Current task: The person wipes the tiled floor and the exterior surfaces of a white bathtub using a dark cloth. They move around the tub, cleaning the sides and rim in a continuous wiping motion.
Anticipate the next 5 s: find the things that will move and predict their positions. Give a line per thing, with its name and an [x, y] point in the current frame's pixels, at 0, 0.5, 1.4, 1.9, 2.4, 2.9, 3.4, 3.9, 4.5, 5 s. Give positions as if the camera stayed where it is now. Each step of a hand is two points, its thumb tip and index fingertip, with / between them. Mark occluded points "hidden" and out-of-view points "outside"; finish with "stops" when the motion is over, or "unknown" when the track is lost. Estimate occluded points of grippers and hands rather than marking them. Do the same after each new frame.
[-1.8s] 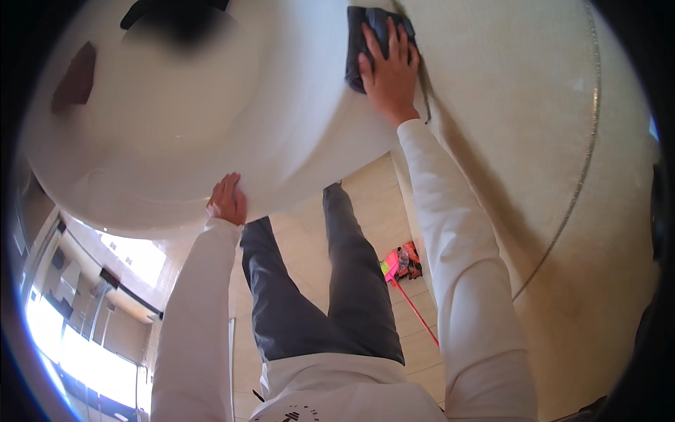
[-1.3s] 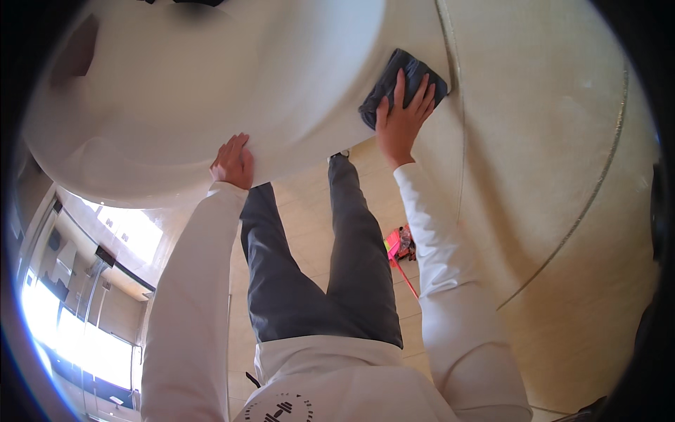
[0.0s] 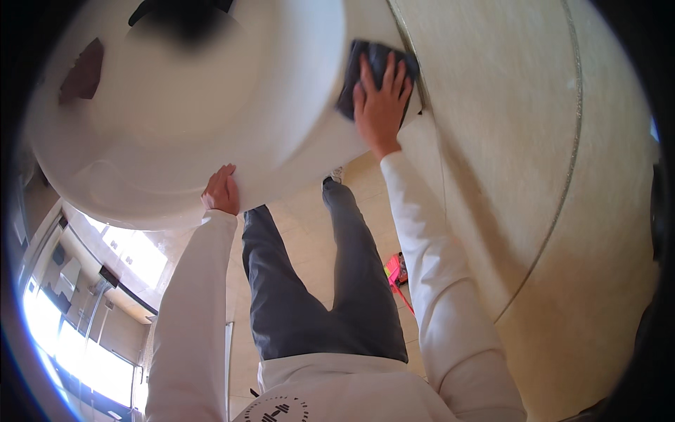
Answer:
dark gray folded cleaning cloth: [378, 80] [342, 119] [316, 150] [369, 92] [368, 26] [402, 89] [389, 114] [381, 31] [278, 152] [366, 25]
left hand: [229, 176]/[232, 167] [234, 173]/[236, 165] [212, 179]/[203, 161] [205, 185]/[204, 173] [194, 191]/[198, 179] [202, 184]/[204, 177] [206, 181]/[207, 178] [204, 184]/[204, 183] [206, 178]/[206, 178] [203, 185]/[204, 183]
right hand: [357, 84]/[363, 57] [313, 127]/[324, 96] [291, 149]/[316, 130] [337, 92]/[361, 65] [341, 2]/outside [386, 83]/[395, 61] [377, 106]/[398, 90] [371, 17]/[389, 3] [255, 160]/[261, 147] [350, 39]/[345, 22]

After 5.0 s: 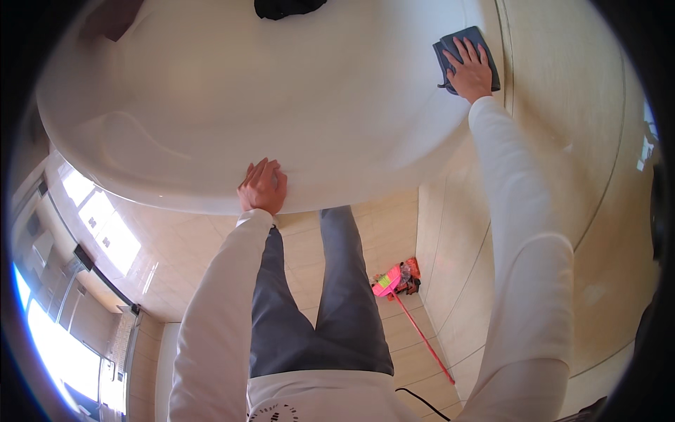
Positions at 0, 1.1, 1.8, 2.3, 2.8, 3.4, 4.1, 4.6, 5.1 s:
dark gray folded cleaning cloth: [466, 61] [312, 172] [480, 91] [452, 144] [402, 167] [480, 136] [320, 181] [407, 133] [426, 100]
left hand: [275, 169]/[276, 166] [253, 152]/[245, 146] [218, 181]/[224, 167] [230, 173]/[234, 165] [224, 171]/[229, 164] [219, 180]/[225, 167] [236, 153]/[233, 150] [226, 169]/[231, 165] [221, 178]/[229, 170]
right hand: [451, 68]/[447, 51] [286, 179]/[287, 162] [471, 73]/[488, 61] [437, 130]/[459, 124] [379, 156]/[408, 148] [484, 125]/[497, 127] [301, 171]/[319, 162] [392, 111]/[403, 105] [414, 76]/[419, 66]

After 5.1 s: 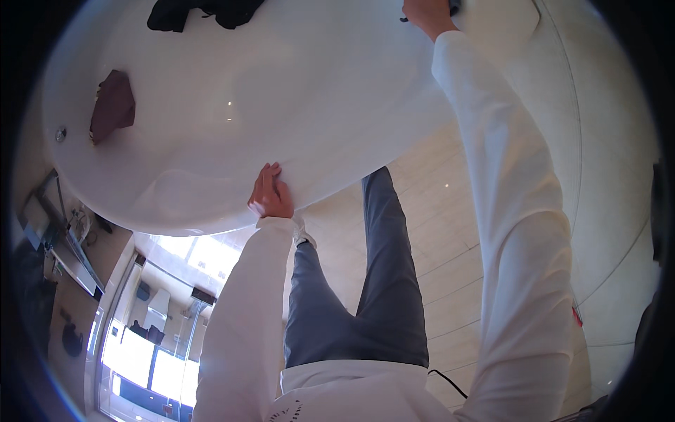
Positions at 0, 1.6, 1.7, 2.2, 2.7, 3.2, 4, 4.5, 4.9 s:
dark gray folded cleaning cloth: [435, 6] [512, 14] [510, 15] [474, 60] [350, 144] [464, 40] [456, 46] [297, 165] [393, 115]
left hand: [274, 180]/[278, 170] [274, 179]/[276, 172] [274, 180]/[276, 172] [276, 168]/[279, 165] [273, 149]/[274, 151] [271, 178]/[274, 169] [277, 163]/[279, 162] [237, 175]/[231, 167] [221, 199]/[220, 191]
right hand: outside outside outside [454, 53]/[477, 36] [324, 138]/[344, 115] [432, 16]/[470, 2] [423, 51]/[436, 29] [277, 175]/[286, 160] [388, 97]/[394, 87]

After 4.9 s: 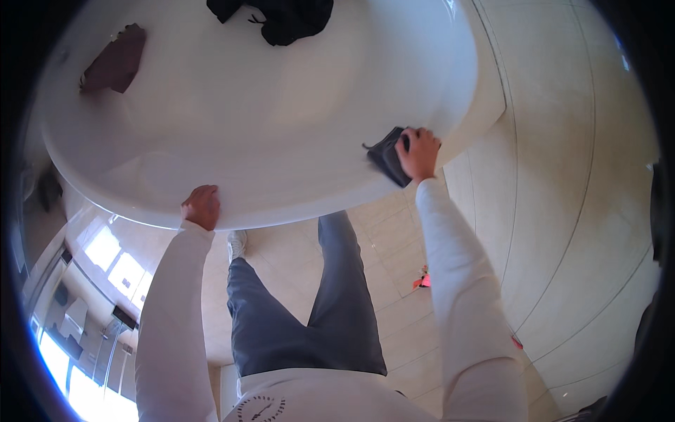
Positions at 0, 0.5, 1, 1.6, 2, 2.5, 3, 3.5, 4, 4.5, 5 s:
dark gray folded cleaning cloth: [398, 155] [412, 137] [351, 170] [388, 169] [423, 154] [413, 160] [327, 194] [441, 148] [266, 205] [373, 179] [389, 179]
left hand: [213, 196]/[214, 187] [205, 211]/[212, 199] [220, 186]/[221, 183] [215, 192]/[218, 188] [208, 201]/[213, 190] [212, 190]/[217, 186] [208, 198]/[213, 190] [206, 203]/[212, 191] [212, 193]/[216, 188] [210, 194]/[214, 190] [211, 201]/[214, 193]
right hand: [398, 141]/[404, 134] [408, 122]/[413, 123] [343, 156]/[350, 150] [398, 162]/[402, 152] [428, 154]/[427, 129] [415, 176]/[411, 141] [332, 199]/[317, 181] [444, 153]/[429, 136] [260, 239]/[257, 191] [375, 203]/[364, 173] [389, 189]/[375, 170]

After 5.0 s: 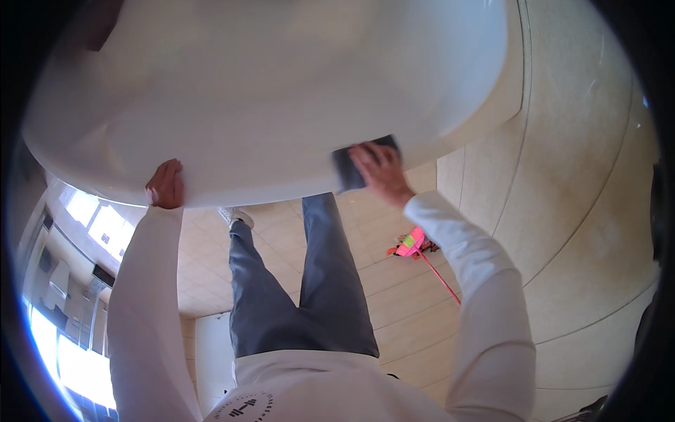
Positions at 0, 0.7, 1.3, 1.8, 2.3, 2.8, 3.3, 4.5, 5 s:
dark gray folded cleaning cloth: [366, 161] [421, 147] [280, 171] [346, 161] [385, 153] [227, 185] [420, 140] [345, 170] [239, 179]
left hand: [175, 172]/[178, 164] [175, 173]/[175, 164] [179, 160]/[183, 156] [175, 159]/[180, 155] [180, 160]/[184, 156] [172, 163]/[176, 158] [172, 164]/[176, 159] [177, 143]/[168, 129] [159, 151]/[158, 139]
right hand: [365, 171]/[352, 150] [411, 165]/[403, 134] [266, 198]/[265, 157] [347, 166]/[338, 144] [376, 160]/[369, 136] [227, 192]/[218, 168] [417, 162]/[409, 122] [336, 171]/[332, 146] [231, 179]/[223, 160]

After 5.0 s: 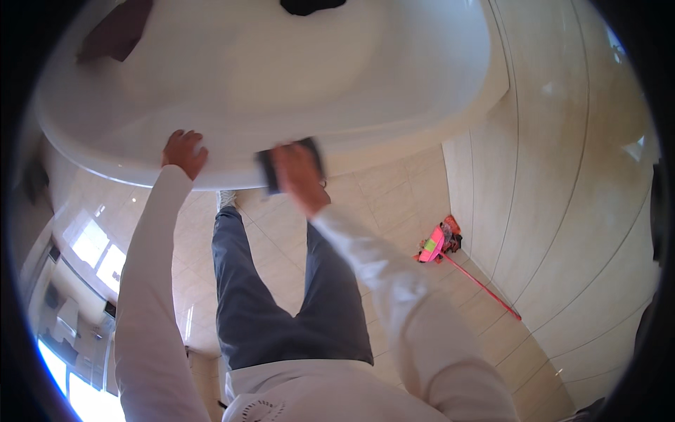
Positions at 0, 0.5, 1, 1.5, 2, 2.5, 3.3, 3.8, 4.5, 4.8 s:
dark gray folded cleaning cloth: [290, 166] [339, 157] [380, 143] [233, 164] [389, 143] [269, 145] [341, 157] [270, 163] [317, 153] [347, 151]
left hand: [200, 149]/[197, 138] [186, 157]/[188, 141] [200, 149]/[196, 136] [203, 144]/[200, 132] [204, 149]/[202, 135] [203, 150]/[201, 133] [209, 147]/[205, 140] [204, 149]/[204, 140] [191, 157]/[194, 148] [195, 159]/[198, 150]
right hand: [281, 168]/[276, 147] [347, 161]/[338, 143] [370, 169]/[364, 122] [226, 189]/[218, 146] [375, 165]/[373, 123] [243, 148]/[253, 124] [319, 163]/[333, 125] [255, 179]/[257, 142] [290, 146]/[313, 126] [329, 147]/[334, 132]

